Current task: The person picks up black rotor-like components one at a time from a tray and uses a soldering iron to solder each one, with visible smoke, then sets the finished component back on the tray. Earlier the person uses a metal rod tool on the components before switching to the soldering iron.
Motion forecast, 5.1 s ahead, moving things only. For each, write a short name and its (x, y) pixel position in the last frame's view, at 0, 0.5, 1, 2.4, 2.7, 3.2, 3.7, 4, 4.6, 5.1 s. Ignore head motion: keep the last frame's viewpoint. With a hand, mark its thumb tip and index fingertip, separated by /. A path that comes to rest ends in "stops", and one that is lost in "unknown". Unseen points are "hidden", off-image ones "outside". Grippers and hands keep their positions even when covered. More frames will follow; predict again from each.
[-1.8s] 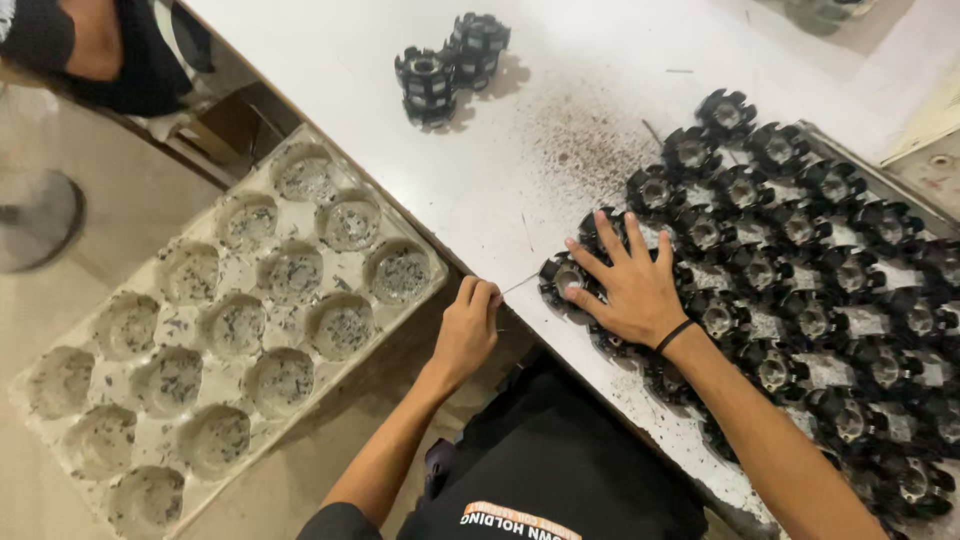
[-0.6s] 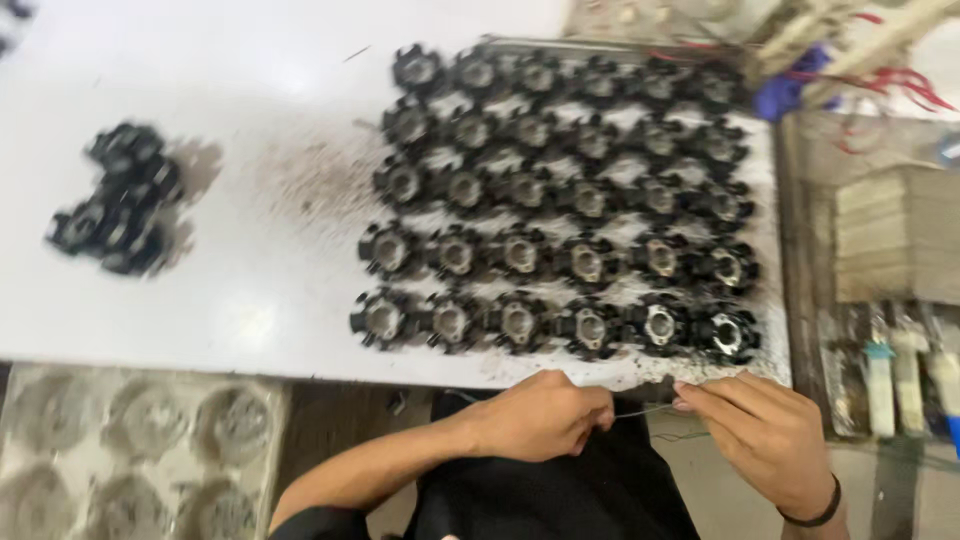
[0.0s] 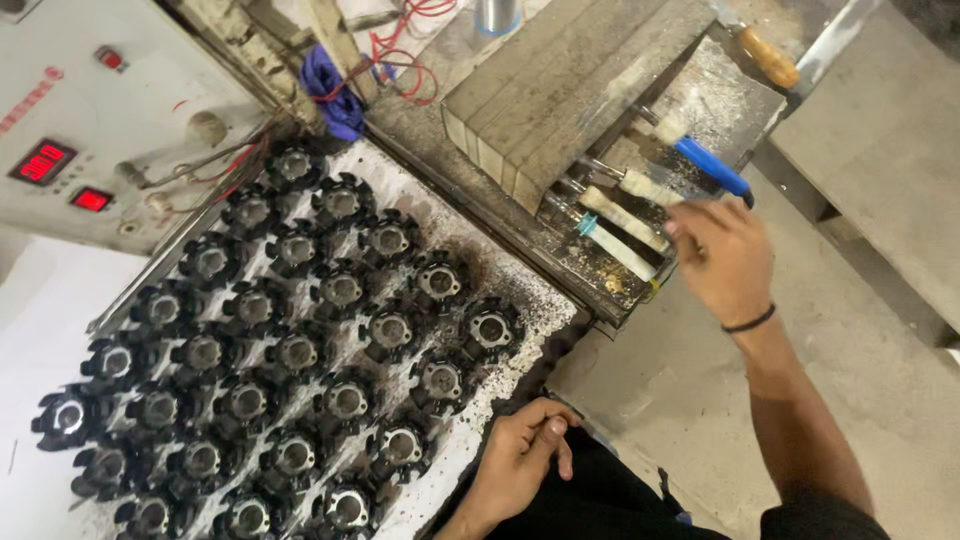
cream-handled soldering iron: (615, 214) (615, 214) (615, 214) (549, 322) (604, 327) (587, 334) (577, 338) (592, 284) (539, 257) (534, 240)
blue-handled soldering iron: (693, 150) (681, 131) (751, 189) (591, 168) hidden hidden hidden hidden hidden hidden
thin silver solder wire: hidden hidden (472, 456) hidden hidden (447, 336) hidden hidden hidden hidden
left hand: (561, 417)/(575, 428) (586, 400)/(600, 380) (582, 408)/(592, 386) (523, 334)/(528, 323) (451, 363)/(455, 335) (440, 358)/(436, 335) (463, 358)/(457, 332) (387, 371)/(386, 334) (398, 307)/(395, 291) (386, 298)/(383, 288)
right hand: (666, 223)/(666, 212) (684, 159)/(698, 143) (746, 212)/(766, 202) (523, 375)/(535, 321) (585, 331)/(569, 314) (554, 330)/(555, 320) (535, 338)/(538, 315) (570, 279)/(564, 276) (499, 255)/(511, 247) (490, 237)/(499, 236)

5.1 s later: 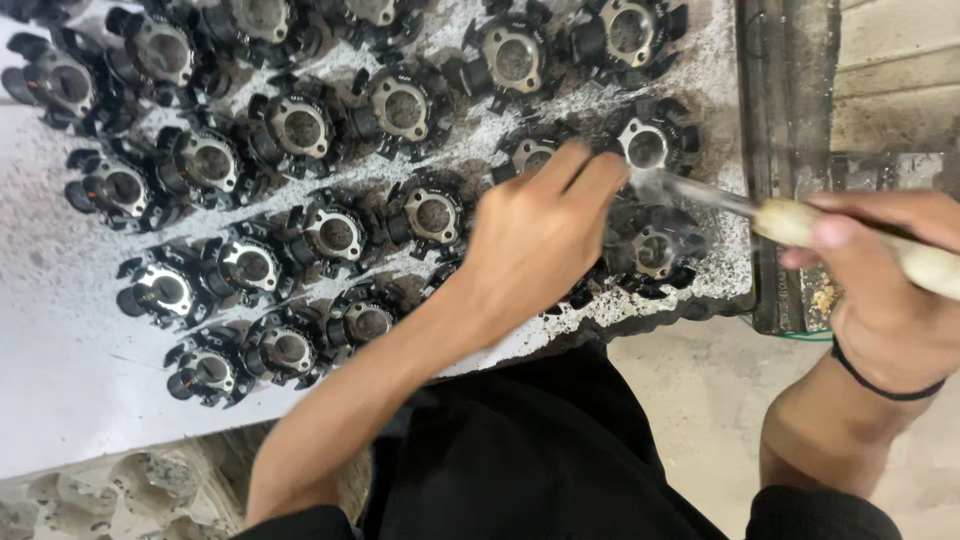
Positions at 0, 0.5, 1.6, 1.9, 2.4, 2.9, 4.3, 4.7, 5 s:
cream-handled soldering iron: (840, 240) (800, 389) (800, 111) (784, 80) (821, 28) outside outside outside outside
thin silver solder wire: hidden hidden (399, 275) (401, 278) (420, 272) (390, 206) (360, 149) (387, 166) (397, 175)
left hand: (601, 186)/(614, 172) (600, 304)/(623, 278) (538, 49)/(559, 29) (551, 60)/(566, 49) (532, 56)/(571, 23) outside outside outside outside
right hand: (835, 218)/(828, 216) (792, 378)/(840, 366) (779, 94)/(775, 84) (761, 64)/(768, 53) (808, 6)/outside outside outside outside outside

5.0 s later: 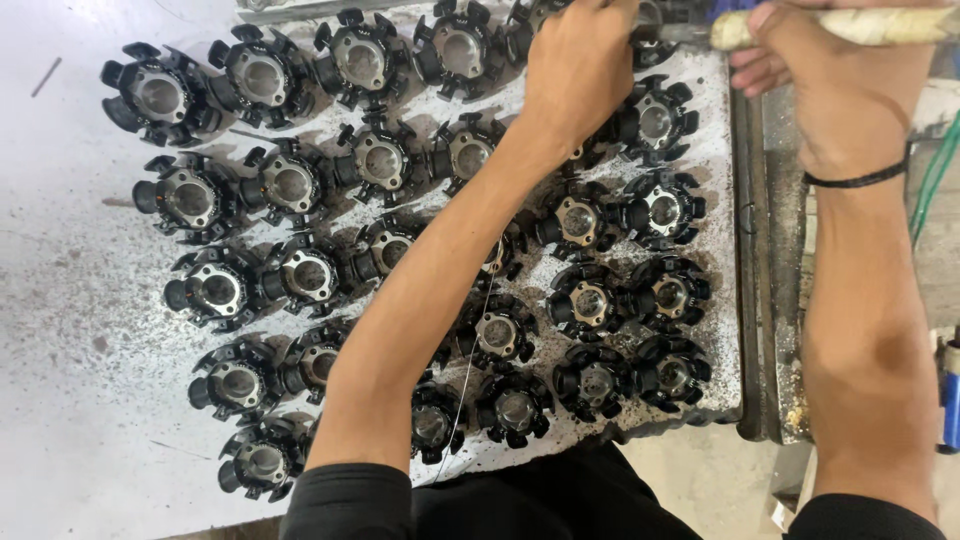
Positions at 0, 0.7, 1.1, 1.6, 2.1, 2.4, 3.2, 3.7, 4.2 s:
cream-handled soldering iron: (795, 27) (689, 91) (684, 84) (718, 30) (702, 224) (698, 200) (714, 337) (700, 335) (715, 427)
thin silver solder wire: (486, 307) (441, 300) (443, 304) (463, 301) (430, 355) (433, 353) (400, 515) (399, 508) hidden
left hand: (616, 40)/(633, 4) (497, 61)/(510, 48) (507, 79)/(515, 58) (518, 54)/(518, 42) (512, 175)/(528, 157) (519, 181)/(555, 150) (529, 275)/(549, 257) (539, 281)/(557, 260) (524, 365)/(552, 337)
right hand: (767, 13)/(762, 16) (663, 87)/(658, 74) (656, 71)/(652, 56) (693, 27)/(689, 23) (678, 210)/(675, 197) (662, 183)/(660, 168) (694, 327)/(692, 314) (658, 313)/(665, 295) (701, 412)/(701, 390)

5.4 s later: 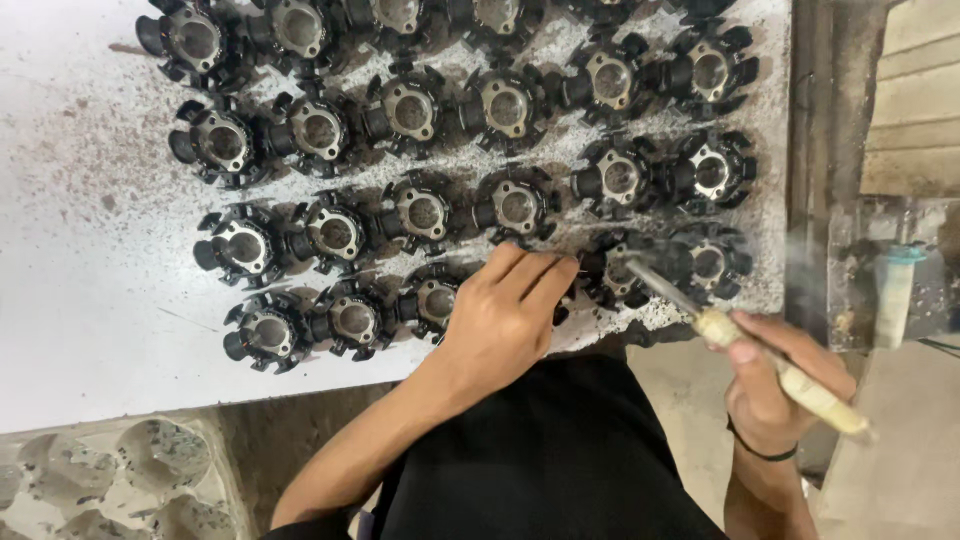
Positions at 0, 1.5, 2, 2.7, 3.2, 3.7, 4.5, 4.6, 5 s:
cream-handled soldering iron: (754, 355) (664, 408) (630, 406) (673, 360) (616, 301) (579, 298) (604, 177) (591, 173) (569, 149)
left hand: (541, 295)/(570, 262) (465, 349)/(486, 318) (470, 349)/(480, 322) (411, 375)/(408, 362) (452, 261)/(457, 234) (467, 257)/(469, 237) (440, 154)/(449, 136) (442, 151)/(453, 129) (450, 149)/(465, 122)
right hand: (745, 338)/(747, 316) (654, 403)/(659, 367) (610, 403)/(620, 369) (661, 357)/(657, 330) (603, 292)/(629, 269) (541, 277)/(547, 247) (588, 171)/(600, 144) (569, 158)/(580, 140) (536, 132)/(538, 119)

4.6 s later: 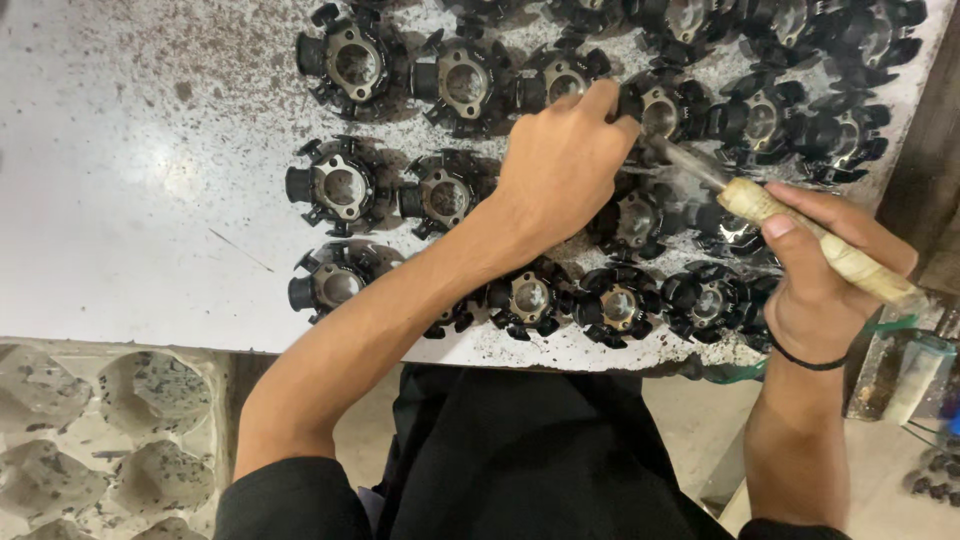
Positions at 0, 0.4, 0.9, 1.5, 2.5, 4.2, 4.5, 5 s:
cream-handled soldering iron: (792, 226) (812, 204) (878, 257) (773, 351) (864, 135) outside outside outside
thin silver solder wire: hidden hidden hidden (452, 328) hidden hidden (443, 229) (447, 227)
left hand: (593, 153)/(615, 134) (603, 153)/(629, 130) (593, 171)/(614, 151) (586, 272)/(596, 257) unknown
right hand: (771, 205)/(789, 191) (780, 177)/(783, 164) (851, 242)/(843, 220) (744, 336)/(759, 305) (855, 134)/(868, 111) outside outside outside

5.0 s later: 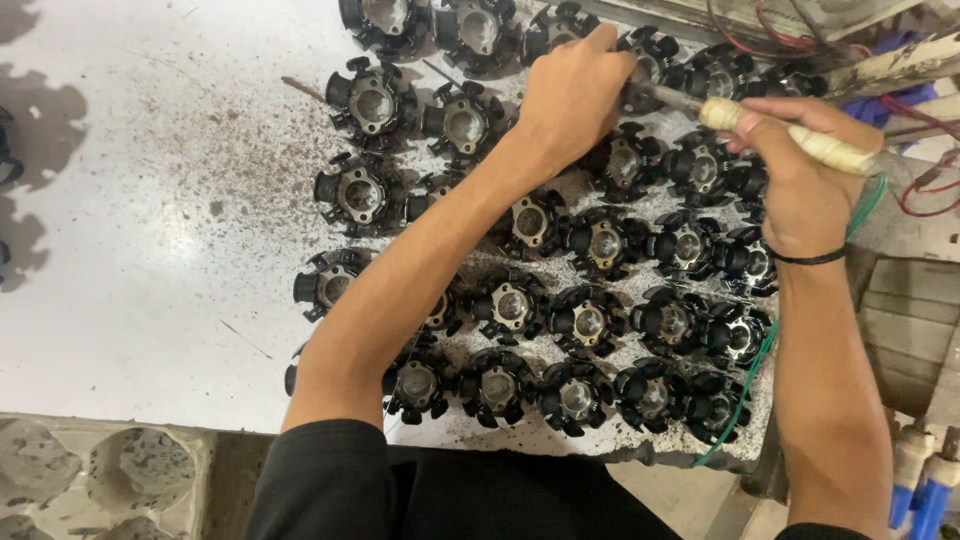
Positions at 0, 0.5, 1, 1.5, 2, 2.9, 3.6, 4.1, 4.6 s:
cream-handled soldering iron: (765, 129) (763, 116) (762, 110) (689, 114) (680, 70) (666, 207) (663, 177) (667, 165) (693, 102)
thin silver solder wire: (425, 327) (432, 319) (440, 310) (382, 347) (383, 353) (311, 447) (312, 452) (311, 463) (352, 421)
left hand: (603, 98)/(617, 78) (615, 83)/(630, 71) (600, 73)/(609, 54) (506, 67)/(524, 42) (520, 66)/(527, 47) (488, 157)/(513, 147) (498, 161)/(509, 146) (516, 155)/(524, 146) (524, 42)/(535, 27)
right hand: (751, 119)/(749, 102) (742, 100)/(737, 100) (740, 98)/(744, 95) (682, 102)/(677, 92) (667, 50)/(663, 57) (659, 200)/(657, 185) (654, 158)/(648, 161) (657, 153)/(651, 158) (685, 96)/(685, 81)

